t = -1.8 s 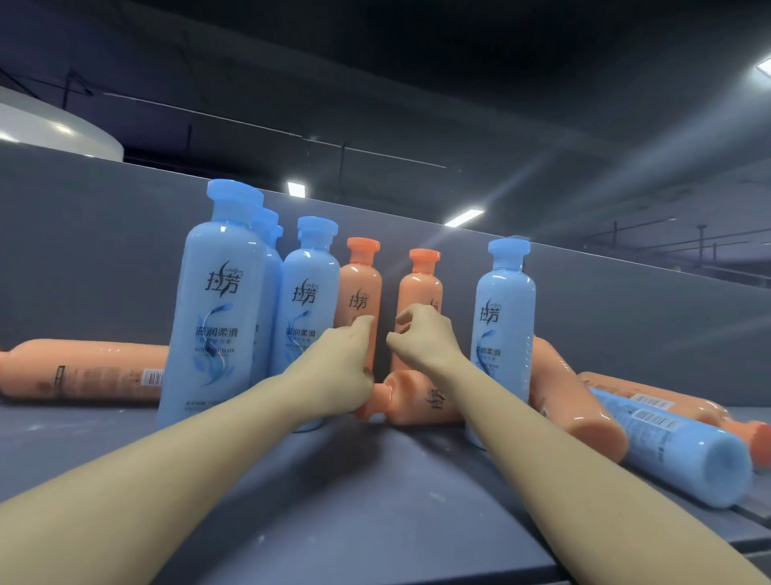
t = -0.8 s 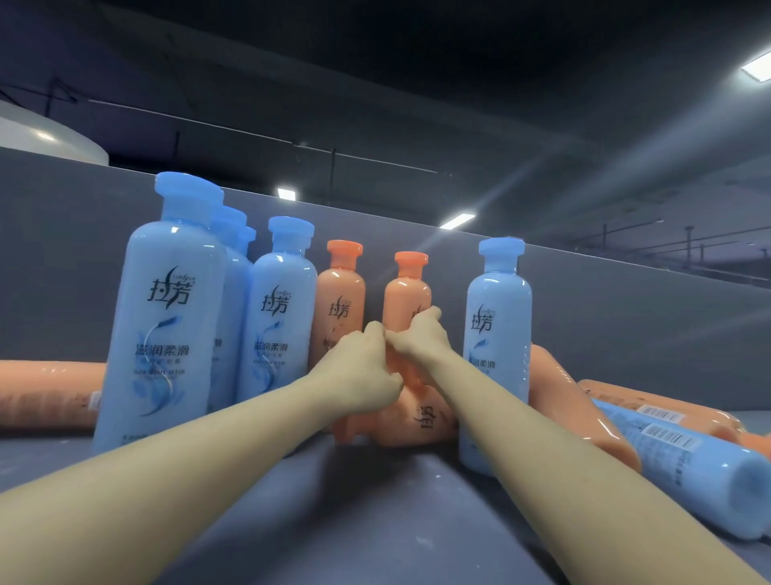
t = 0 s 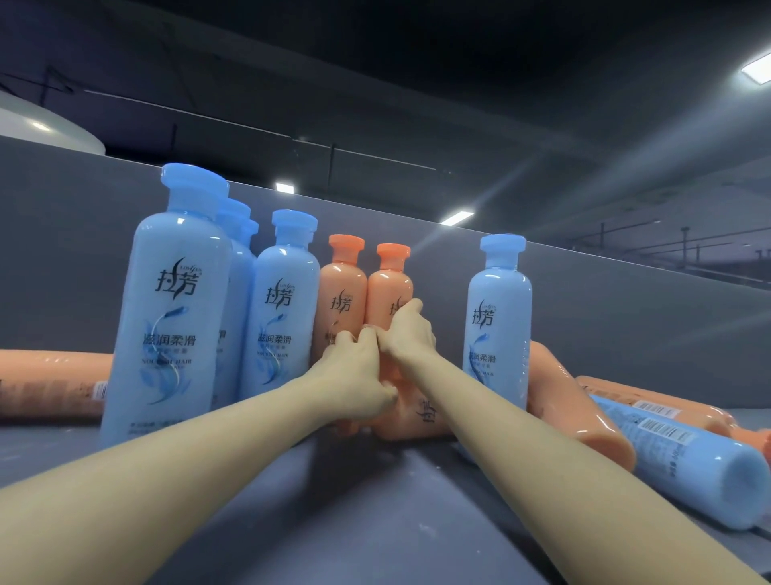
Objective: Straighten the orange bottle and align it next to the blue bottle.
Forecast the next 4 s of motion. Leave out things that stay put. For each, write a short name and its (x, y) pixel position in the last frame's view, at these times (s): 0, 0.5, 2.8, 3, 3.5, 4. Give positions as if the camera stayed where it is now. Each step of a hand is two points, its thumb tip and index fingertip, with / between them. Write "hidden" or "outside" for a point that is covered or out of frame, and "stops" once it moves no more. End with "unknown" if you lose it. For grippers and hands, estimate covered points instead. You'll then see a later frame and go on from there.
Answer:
blue shampoo bottle: (498, 347) (498, 347) (488, 338) (474, 336) (362, 334) (283, 334)
left hand: (394, 383)/(378, 343) (394, 385)/(378, 341) (508, 408)/(438, 317) (503, 397)/(429, 306) (398, 385)/(331, 258) (325, 377)/(245, 238)
right hand: (372, 323)/(402, 314) (363, 328)/(401, 317) (457, 333)/(473, 331) (451, 331)/(457, 334) (339, 336)/(352, 309) (262, 331)/(274, 311)

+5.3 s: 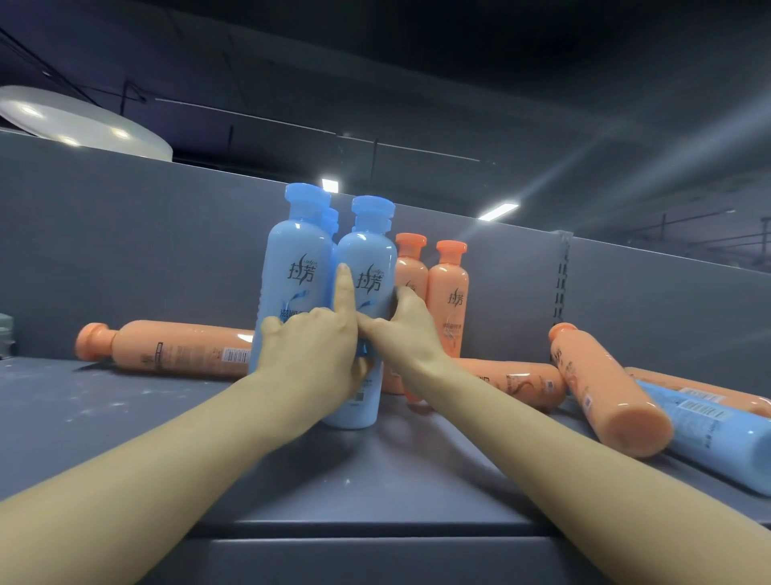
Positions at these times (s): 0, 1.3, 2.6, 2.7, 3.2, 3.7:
left hand: (371, 335)/(344, 244) (472, 352)/(450, 304) (543, 384)/(526, 342) (540, 384)/(523, 342) (525, 385)/(509, 345) (516, 385)/(492, 354)
right hand: (339, 316)/(360, 296) (553, 349)/(552, 329) (569, 385)/(574, 355) (572, 382)/(576, 351) (573, 377)/(596, 355) (533, 371)/(558, 365)

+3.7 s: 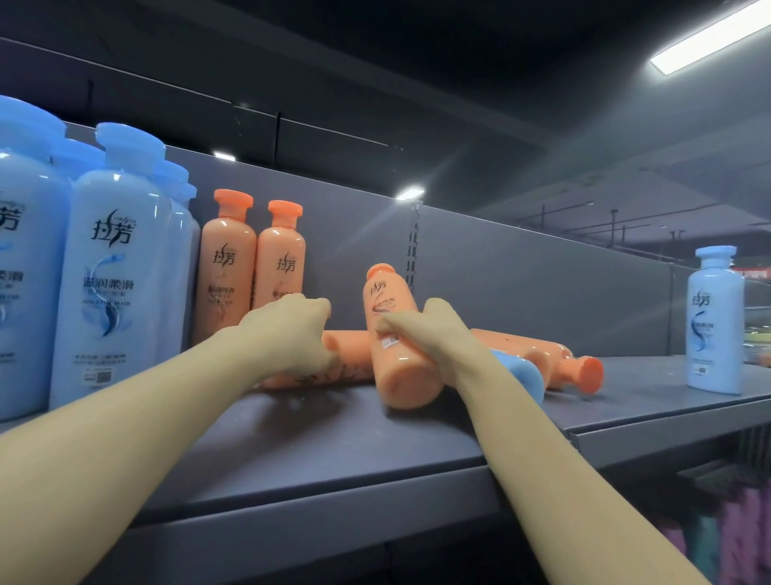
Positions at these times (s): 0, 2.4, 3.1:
orange shampoo bottle: (396, 334) (294, 274) (253, 218)
left hand: (335, 349)/(319, 320) (337, 251)/(315, 254) (251, 216)/(261, 219)
right hand: (354, 333)/(383, 326) (290, 280)/(290, 273) (254, 251)/(245, 234)

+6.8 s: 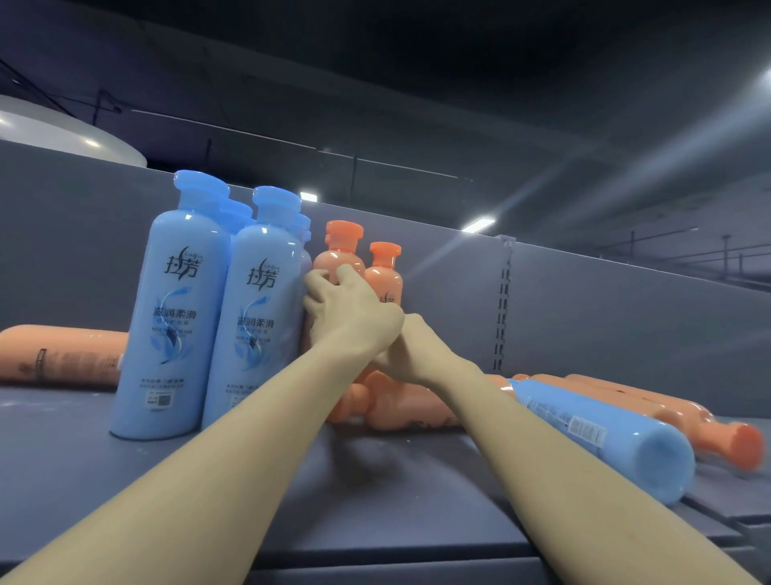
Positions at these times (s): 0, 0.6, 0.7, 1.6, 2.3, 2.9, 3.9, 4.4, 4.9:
orange shampoo bottle: (416, 403) (416, 403) (416, 403) (420, 398) (421, 394) (421, 380) (441, 339) (453, 328) (461, 332)
left hand: (374, 309)/(346, 273) (399, 338)/(387, 299) (401, 352)/(391, 312) (409, 425)/(397, 374) (432, 375)/(408, 343) (445, 372)/(422, 321) (456, 321)/(401, 235) (452, 305)/(406, 243) (423, 310)/(431, 261)
right hand: (362, 344)/(375, 354) (448, 353)/(411, 336) (454, 353)/(415, 338) (441, 393)/(406, 370) (436, 411)/(417, 381) (432, 418)/(414, 367) (415, 343)/(438, 338) (433, 324)/(456, 325) (431, 303)/(456, 311)

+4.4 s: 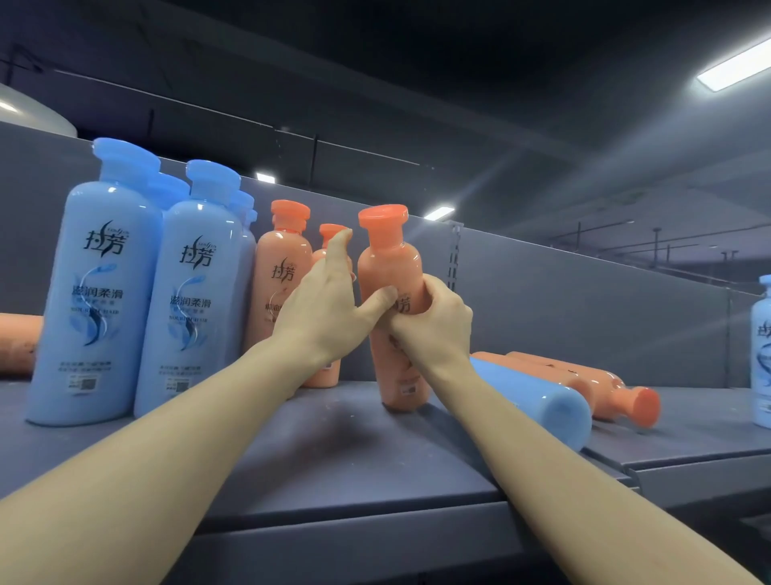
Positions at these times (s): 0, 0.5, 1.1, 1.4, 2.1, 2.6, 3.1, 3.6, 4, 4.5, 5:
orange shampoo bottle: (395, 308) (404, 311) (404, 316) (403, 318) (399, 316) (391, 303) (360, 290) (341, 296) (334, 300) stops
left hand: (393, 285)/(350, 224) (365, 289)/(374, 242) (409, 346)/(390, 258) (405, 352)/(386, 261) (412, 373)/(367, 266) (388, 366)/(359, 254) (365, 338)/(337, 248) (341, 341)/(323, 300) (339, 342)/(315, 289) (352, 378)/(317, 282) (356, 369)/(330, 282)
right hand: (375, 303)/(397, 303) (373, 283)/(398, 291) (376, 282)/(394, 290) (359, 330)/(385, 312) (376, 342)/(412, 321) (364, 324)/(401, 308) (342, 300)/(374, 295) (361, 296)/(362, 301) (362, 300)/(355, 308) (348, 320)/(348, 328) (350, 320)/(347, 325)

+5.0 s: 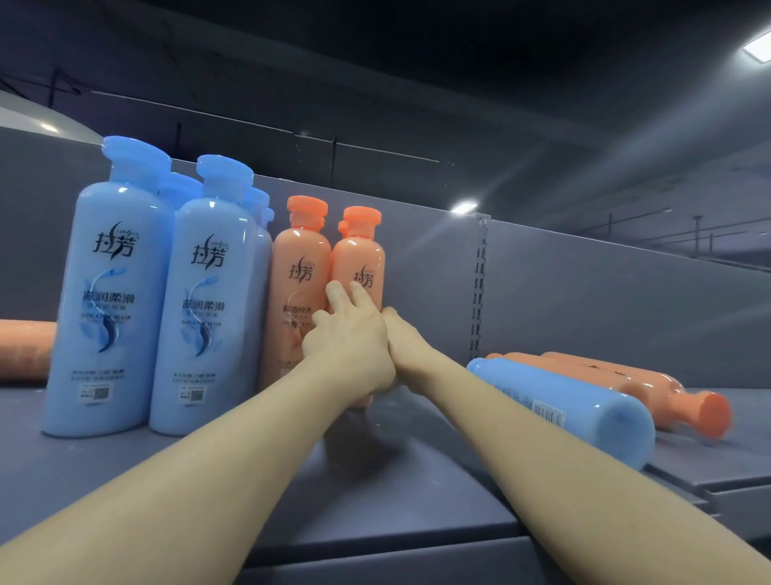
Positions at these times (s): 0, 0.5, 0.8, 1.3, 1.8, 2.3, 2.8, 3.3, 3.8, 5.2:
orange shampoo bottle: (24, 352) (24, 352) (24, 352) (24, 352) (24, 352) (14, 355) (30, 355) (32, 357) (36, 354) outside
left hand: (380, 373)/(350, 281) (391, 354)/(381, 296) (327, 372)/(322, 289) (49, 357)/(68, 261) outside outside outside outside outside outside
right hand: (373, 321)/(370, 326) (365, 297)/(373, 288) (290, 298)/(293, 282) outside/(57, 254) outside outside outside/(5, 332) (10, 367)/(24, 334) (33, 371)/(34, 333) outside

